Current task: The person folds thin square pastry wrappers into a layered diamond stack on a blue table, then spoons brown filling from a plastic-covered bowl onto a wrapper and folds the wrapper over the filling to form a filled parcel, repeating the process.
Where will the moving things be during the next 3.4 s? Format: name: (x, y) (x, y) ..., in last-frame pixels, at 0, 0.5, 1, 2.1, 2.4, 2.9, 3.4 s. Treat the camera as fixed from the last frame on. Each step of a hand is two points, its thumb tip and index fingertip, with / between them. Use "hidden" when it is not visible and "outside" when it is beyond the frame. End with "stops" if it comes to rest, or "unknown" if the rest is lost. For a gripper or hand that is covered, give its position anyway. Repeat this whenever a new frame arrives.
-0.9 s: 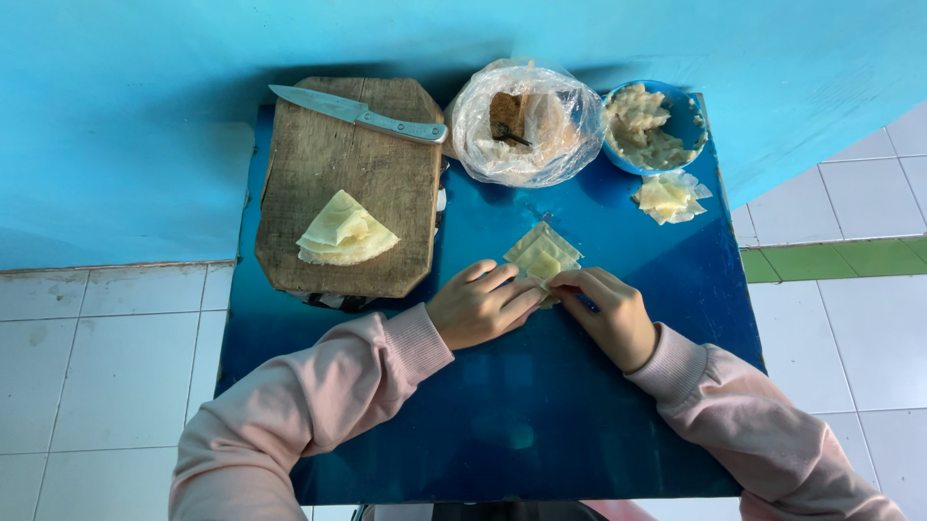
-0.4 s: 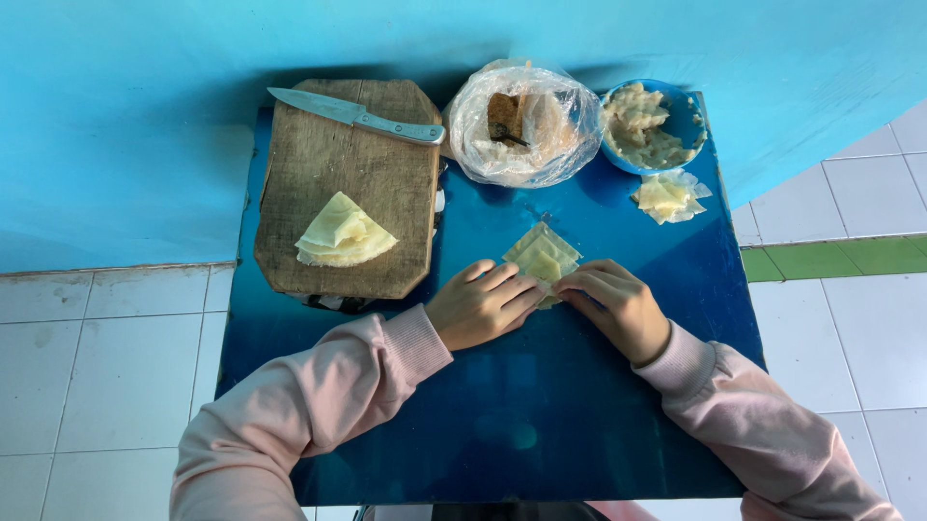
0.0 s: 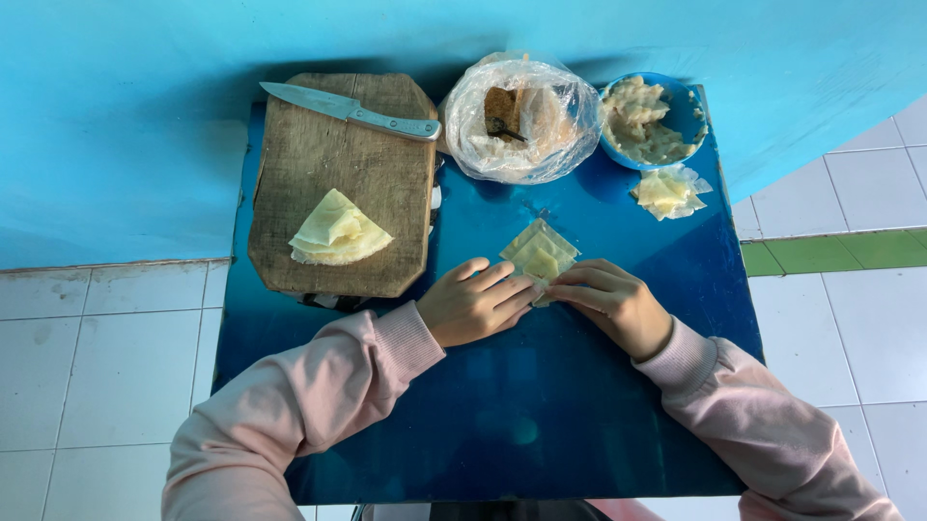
left hand: (526, 309)/(535, 288) (525, 307)/(535, 288) (535, 314)/(538, 288) (536, 299)/(532, 288) (531, 298)/(531, 288) (536, 293)/(532, 284) (540, 280)/(523, 279)
right hand: (565, 305)/(550, 289) (570, 306)/(550, 291) (581, 306)/(558, 286) (567, 293)/(553, 280) (557, 301)/(550, 285) (559, 296)/(550, 280) (554, 269)/(552, 259)

